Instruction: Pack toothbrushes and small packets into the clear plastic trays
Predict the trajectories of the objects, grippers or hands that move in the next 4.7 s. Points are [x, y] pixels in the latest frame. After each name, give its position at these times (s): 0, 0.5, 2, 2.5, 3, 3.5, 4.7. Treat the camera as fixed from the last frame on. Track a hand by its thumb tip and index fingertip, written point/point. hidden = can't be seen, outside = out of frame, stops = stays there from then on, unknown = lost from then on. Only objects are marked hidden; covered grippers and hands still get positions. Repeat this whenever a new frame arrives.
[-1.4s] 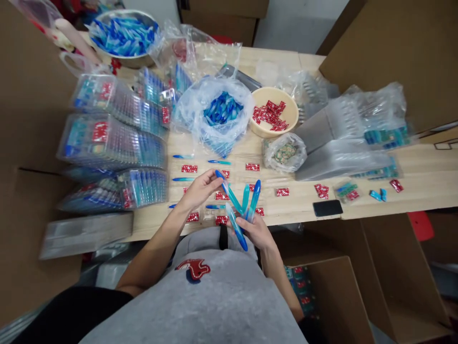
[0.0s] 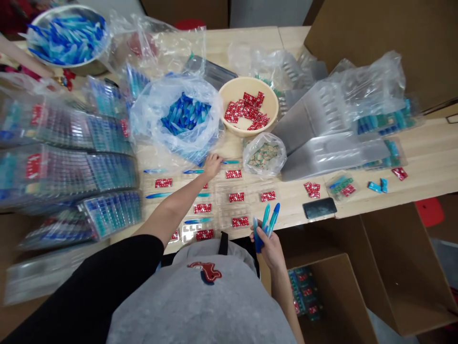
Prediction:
blue-teal toothbrush: [257, 235] [249, 230] [230, 184] [226, 182] stops
blue-teal toothbrush: [266, 219] [255, 219] [264, 219] [243, 219] [235, 213] [239, 208] [239, 208]
blue-teal toothbrush: [273, 219] [266, 216] [267, 213] [260, 211] [270, 210] [261, 210] [257, 184]
left hand: [222, 163]/[223, 161] [223, 178]/[227, 172] [224, 191]/[227, 184] [239, 208]/[243, 215] [229, 214]/[232, 211] [227, 209]/[231, 206] [239, 212]/[236, 200]
right hand: [257, 227]/[254, 222] [247, 225]/[246, 223] [257, 226]/[256, 221] [255, 224]/[249, 223] [266, 220]/[264, 217] [263, 218]/[258, 215] [265, 188]/[263, 180]

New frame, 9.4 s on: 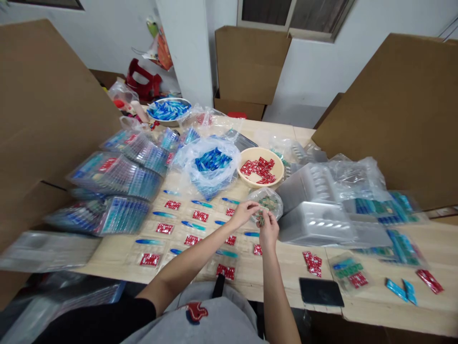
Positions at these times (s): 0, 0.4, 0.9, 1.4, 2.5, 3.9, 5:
bunch of small green packets: [260, 216] [263, 216] [263, 217] [259, 233] [258, 228] [180, 262] hidden
left hand: [260, 209]/[261, 208] [259, 211]/[260, 209] [261, 215]/[259, 212] [253, 229]/[255, 226] [249, 229]/[254, 225] [162, 265]/[159, 264] unknown
right hand: [264, 211]/[263, 211] [266, 212]/[267, 212] [266, 221]/[262, 215] [265, 233]/[267, 220] [261, 229]/[261, 226] [176, 265]/[175, 256] [242, 249]/[248, 252]

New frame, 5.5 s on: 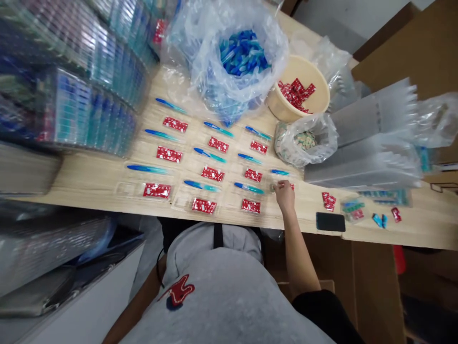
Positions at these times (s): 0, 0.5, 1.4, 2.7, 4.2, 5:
bunch of small green packets: hidden hidden [280, 198] [262, 193] [287, 212] [281, 210]
right hand: [275, 187]/[276, 185] [273, 189]/[273, 188] [275, 202]/[284, 188] [265, 199]/[264, 187] [281, 215]/[303, 207] [279, 217]/[294, 212]

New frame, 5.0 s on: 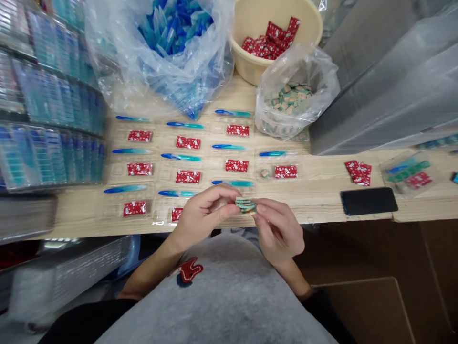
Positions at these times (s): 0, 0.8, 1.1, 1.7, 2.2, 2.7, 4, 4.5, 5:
bunch of small green packets: [245, 204] [224, 184] [226, 192] [216, 205] [215, 202] hidden [217, 201] stops
left hand: [240, 206]/[240, 200] [217, 186]/[219, 179] [220, 197]/[221, 191] [216, 207]/[215, 210] [212, 205]/[212, 201] [208, 208]/[210, 204] [286, 113]/[296, 102] [285, 117]/[294, 112] [280, 120]/[291, 116]
right hand: [252, 214]/[254, 207] [295, 113]/[304, 85] [228, 204]/[221, 188] [217, 208]/[218, 206] [218, 205]/[219, 205] [215, 210]/[214, 205] [273, 207]/[273, 202] [275, 216]/[272, 209] [274, 211]/[271, 205]

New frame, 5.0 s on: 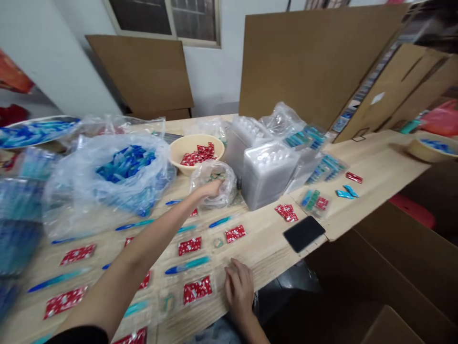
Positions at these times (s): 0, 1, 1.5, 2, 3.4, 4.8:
left hand: [213, 193]/[222, 187] [225, 186]/[226, 186] [223, 186]/[223, 183] [214, 185]/[217, 185] [211, 177]/[210, 173] unknown

